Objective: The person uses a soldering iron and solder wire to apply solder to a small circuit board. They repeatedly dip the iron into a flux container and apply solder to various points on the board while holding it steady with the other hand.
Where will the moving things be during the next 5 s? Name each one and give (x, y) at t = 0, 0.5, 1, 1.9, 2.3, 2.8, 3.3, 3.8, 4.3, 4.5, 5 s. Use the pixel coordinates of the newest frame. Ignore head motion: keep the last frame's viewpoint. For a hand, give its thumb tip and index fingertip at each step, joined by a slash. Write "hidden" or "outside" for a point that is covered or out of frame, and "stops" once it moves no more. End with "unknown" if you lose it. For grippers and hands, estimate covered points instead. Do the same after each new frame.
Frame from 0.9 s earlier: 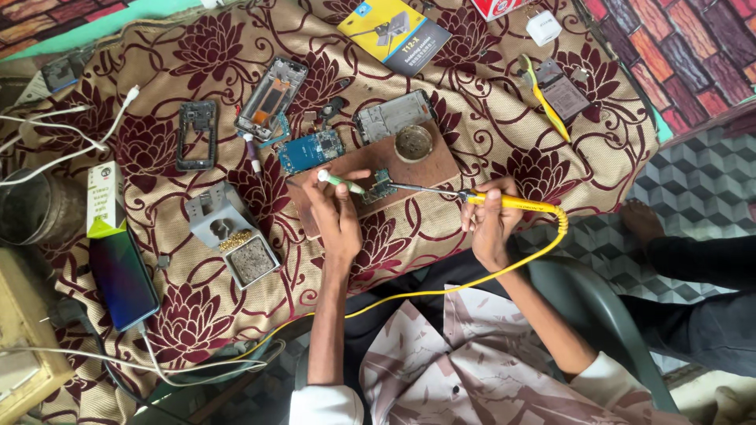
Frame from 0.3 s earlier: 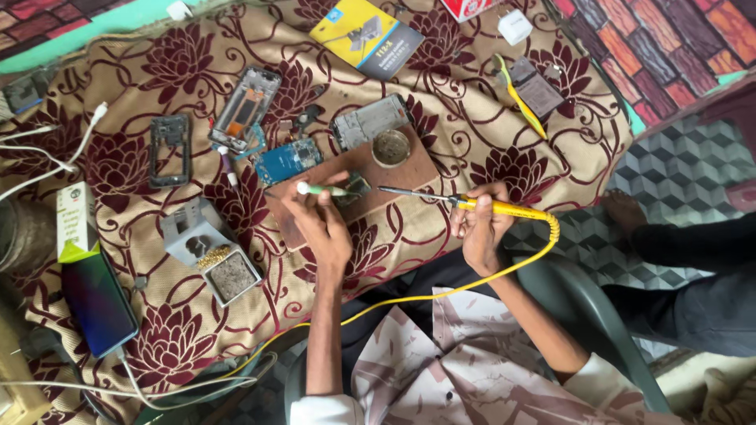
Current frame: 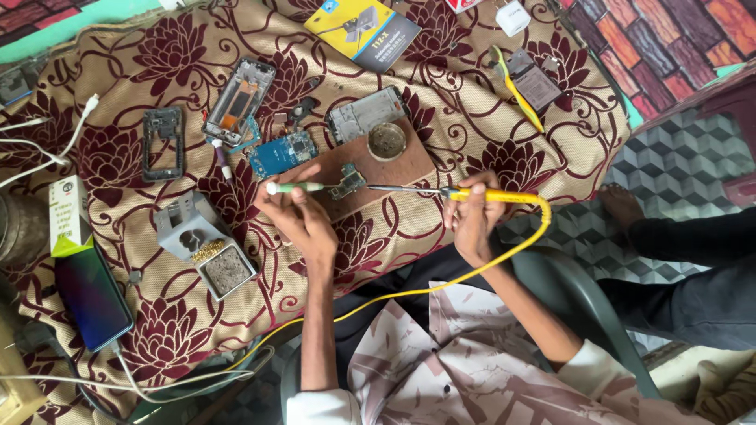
yellow soldering iron: (463, 194) (452, 170) (441, 172) (447, 179) stops
green screwdriver with white cap: (298, 187) (298, 195) (288, 197) (294, 206) stops
left hand: (292, 189)/(280, 178) (297, 194)/(284, 182) (290, 197)/(273, 184) (299, 207)/(275, 191) (297, 210)/(275, 193) (298, 210)/(278, 193) (295, 210)/(280, 195) (294, 210)/(279, 196) (299, 208)/(278, 195) stops
right hand: (480, 185)/(464, 187) (464, 158)/(449, 154) (447, 157)/(436, 160) (467, 174)/(450, 171) (457, 172)/(445, 173) stops

